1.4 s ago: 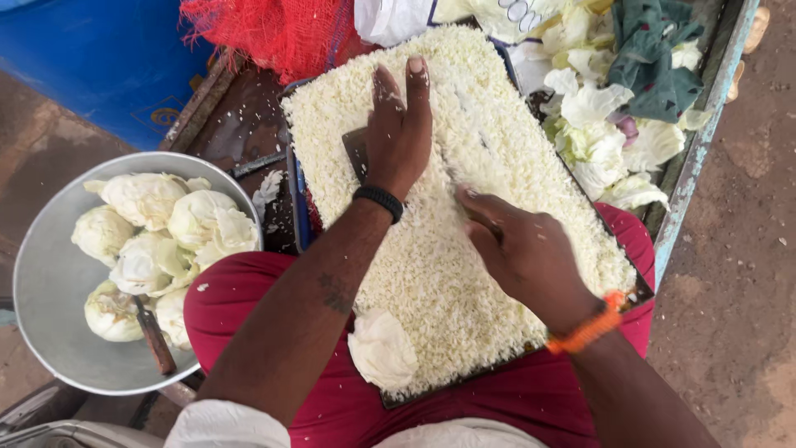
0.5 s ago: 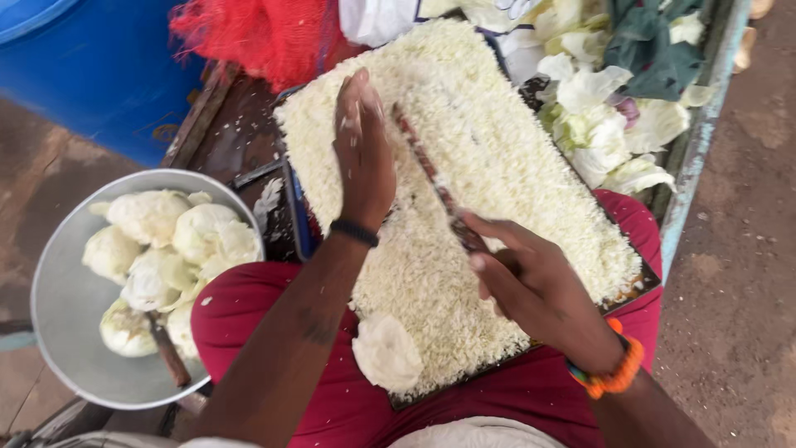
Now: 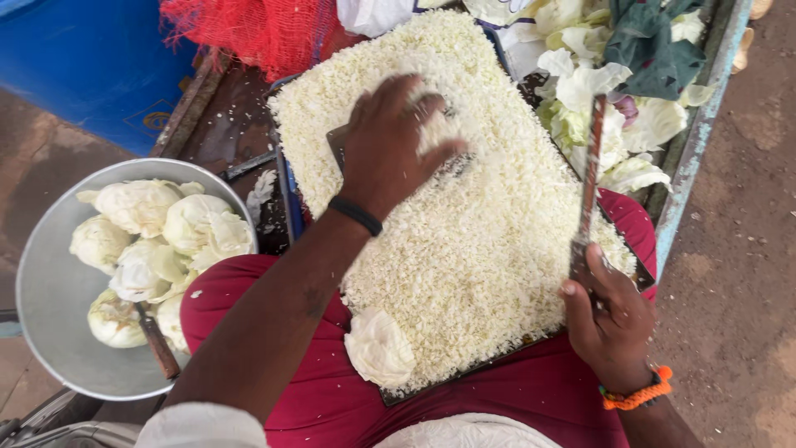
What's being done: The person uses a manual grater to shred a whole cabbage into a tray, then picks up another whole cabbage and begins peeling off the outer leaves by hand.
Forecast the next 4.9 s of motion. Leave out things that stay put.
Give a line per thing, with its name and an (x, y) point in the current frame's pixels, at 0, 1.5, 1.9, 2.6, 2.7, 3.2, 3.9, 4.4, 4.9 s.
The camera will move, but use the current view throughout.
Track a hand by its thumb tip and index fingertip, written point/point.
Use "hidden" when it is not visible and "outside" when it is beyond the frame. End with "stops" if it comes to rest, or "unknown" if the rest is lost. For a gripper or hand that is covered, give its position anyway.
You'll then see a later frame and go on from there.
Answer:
long-bladed kitchen knife: (588, 199) (575, 211) (595, 206) (599, 195) (596, 193) (432, 244) (485, 224) (473, 178) (453, 174)
cut piece of white cabbage: (379, 347) (379, 347) (379, 347) (379, 347) (379, 347) (395, 336) (393, 306) (426, 149) (427, 169)
left hand: (467, 152)/(441, 101) (472, 219)/(457, 114) (492, 159)/(478, 70) (493, 227)/(444, 132) (506, 273)/(470, 168) (426, 360)/(387, 290) (421, 341)/(382, 265) (429, 194)/(407, 120) (432, 118)/(426, 112)
right hand: (572, 285)/(593, 249) (560, 279)/(581, 246) (571, 283)/(594, 251) (566, 274)/(598, 240) (562, 277)/(595, 240) (456, 320)/(457, 270) (501, 302)/(511, 253) (490, 252)/(498, 203) (472, 234)/(469, 196)

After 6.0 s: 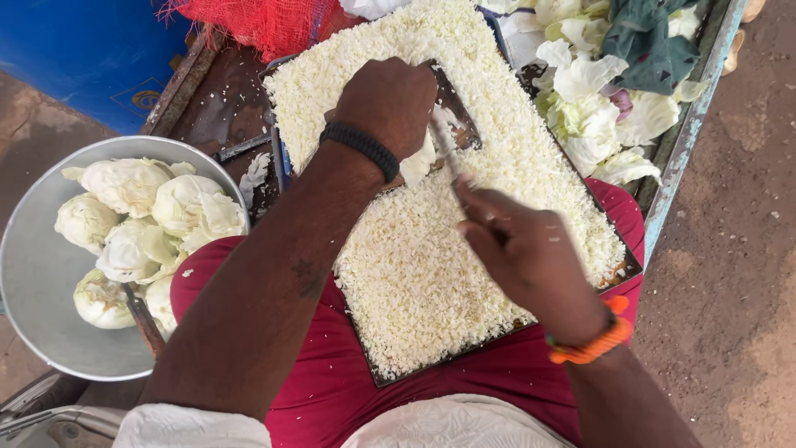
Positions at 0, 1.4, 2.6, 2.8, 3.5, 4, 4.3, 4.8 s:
long-bladed kitchen knife: (450, 162) (433, 170) (425, 178) (433, 159) (420, 176) (512, 130) (522, 148) (490, 143)
cut piece of white cabbage: (419, 159) (418, 161) (422, 146) (421, 142) (420, 141) (430, 141) (429, 153) (426, 134)
left hand: (412, 110)/(408, 104) (412, 104)/(409, 101) (405, 115)/(403, 119) (398, 100)/(408, 81) (403, 123)/(403, 118) (401, 122)/(460, 73) (403, 146)/(470, 135) (397, 139)/(399, 123)
right hand: (457, 225)/(455, 183) (446, 221)/(444, 180) (437, 219)/(435, 179) (446, 218)/(448, 173) (438, 229)/(436, 188) (507, 221)/(526, 168) (520, 227)/(536, 180) (499, 221)/(509, 172)

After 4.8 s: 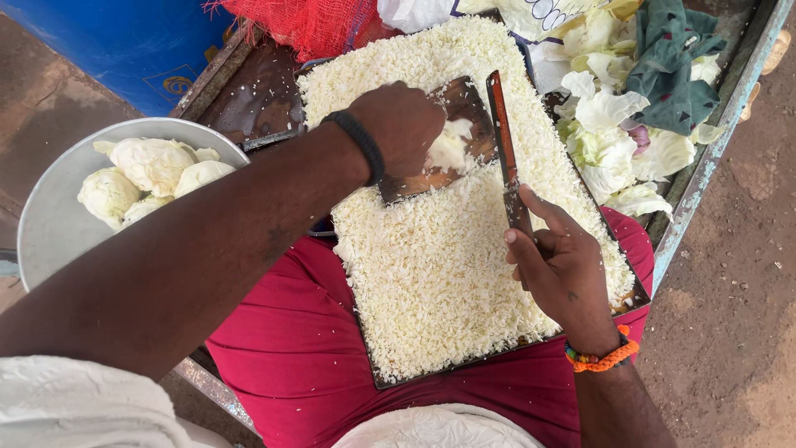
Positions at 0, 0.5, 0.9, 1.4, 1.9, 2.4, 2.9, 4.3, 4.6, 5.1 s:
long-bladed kitchen knife: (507, 162) (493, 147) (484, 150) (487, 154) (495, 152) (475, 160) (475, 166) (476, 170) (481, 165) (474, 166)
cut piece of white cabbage: (448, 147) (453, 125) (439, 147) (466, 124) (443, 142) (456, 146) (449, 151) (444, 159) (455, 154) (446, 155)
left hand: (416, 150)/(419, 135) (426, 136)/(418, 122) (455, 141)/(428, 113) (446, 144)/(437, 119) (464, 127)/(429, 112) (468, 102)/(463, 103) (457, 98)/(454, 100) (446, 108)/(441, 109) (448, 106)/(445, 110) (444, 117)/(437, 114)
right hand: (510, 238)/(523, 191) (486, 229)/(506, 179) (482, 229)/(501, 176) (489, 230)/(506, 179) (491, 228)/(509, 181) (485, 214)/(491, 177) (487, 224)/(491, 187) (489, 237)/(492, 196) (483, 226)/(486, 185) (478, 229)/(478, 189)

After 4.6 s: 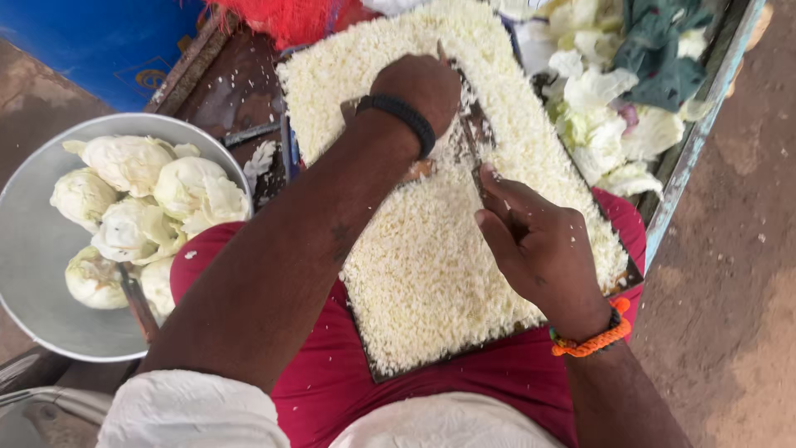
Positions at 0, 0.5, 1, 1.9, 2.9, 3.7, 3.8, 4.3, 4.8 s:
long-bladed kitchen knife: (473, 149) (465, 151) (452, 149) (445, 149) (435, 159) (461, 135) (459, 139) (451, 148) (445, 150)
cut piece of white cabbage: (445, 139) (436, 141) (435, 145) (431, 137) (423, 144) (430, 124) (430, 124) hidden hidden
left hand: (435, 90)/(433, 95) (432, 102)/(424, 98) (427, 97)/(424, 98) (428, 91)/(425, 90) (425, 83)/(422, 85) (417, 139)/(406, 105) (426, 146)/(404, 80) (439, 112)/(423, 92) (437, 82)/(432, 84)
right hand: (478, 212)/(479, 170) (473, 215)/(471, 175) (464, 212)/(466, 171) (458, 207)/(458, 168) (451, 210)/(449, 172) (482, 209)/(476, 169) (483, 210)/(470, 181) (472, 204)/(452, 196) (472, 201)/(452, 206)

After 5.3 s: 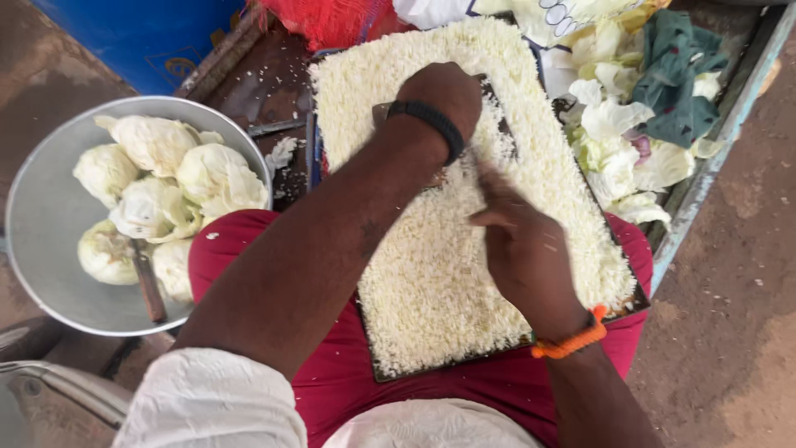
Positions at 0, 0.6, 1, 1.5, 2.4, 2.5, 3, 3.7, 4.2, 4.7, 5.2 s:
long-bladed kitchen knife: (476, 162) (459, 165) (471, 154) (471, 154) (466, 157) (459, 158) (460, 166) (471, 169) (469, 173) (468, 171) (460, 168)
left hand: (464, 88)/(459, 95) (457, 92)/(454, 94) (445, 126)/(442, 105) (456, 80)/(444, 77) (431, 108)/(428, 110) (422, 121)/(421, 117) (424, 148)/(407, 123) (423, 138)/(416, 125) (420, 141)/(415, 133) (429, 147)/(421, 138) (433, 115)/(423, 121)
right hand: (489, 215)/(474, 220) (478, 224)/(466, 233) (484, 222)/(472, 227) (478, 214)/(464, 222) (478, 230)/(468, 234) (481, 232)/(473, 235) (480, 245)/(471, 245) (484, 236)/(475, 232) (483, 241)/(474, 238) (480, 242)/(473, 238) (474, 232)/(467, 232)

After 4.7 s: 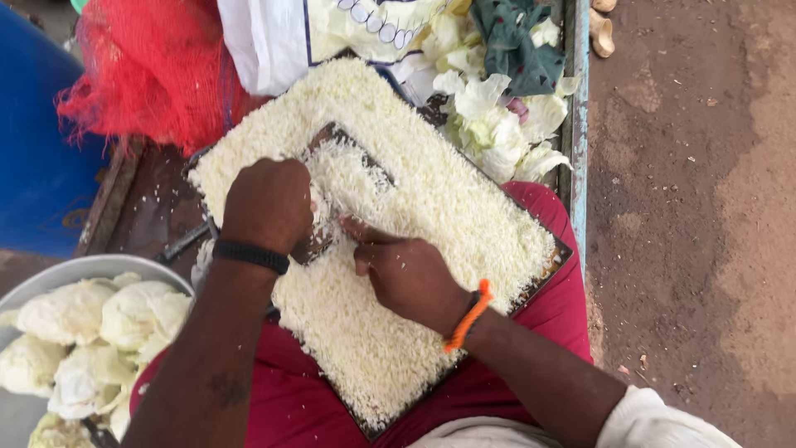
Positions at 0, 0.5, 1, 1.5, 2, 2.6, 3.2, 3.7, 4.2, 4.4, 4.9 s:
long-bladed kitchen knife: (338, 218) (333, 217) (342, 215) (330, 215) (328, 212) (326, 222) (326, 219) (396, 184) (360, 194) (353, 196) (345, 222)
cut piece of white cabbage: (320, 209) (317, 210) (315, 206) (315, 213) (315, 210) (295, 199) (305, 211) hidden hidden hidden hidden
left hand: (307, 204)/(295, 201) (296, 175)/(291, 184) (298, 194)/(288, 189) (290, 184)/(287, 184) (289, 185)/(285, 181) (292, 201)/(283, 189) (276, 185)/(275, 188) (372, 238)/(377, 220) (306, 123)/(266, 122) (301, 123)/(266, 124) (273, 124)/(244, 130)
right hand: (382, 275)/(372, 277) (375, 267)/(367, 271) (392, 270)/(384, 275) (380, 269)/(373, 273) (378, 274)/(370, 279) (371, 266)/(363, 270) (363, 258)/(350, 263) (437, 248)/(425, 254) (398, 251)/(389, 260) (395, 252)/(388, 264) (380, 267)/(368, 275)

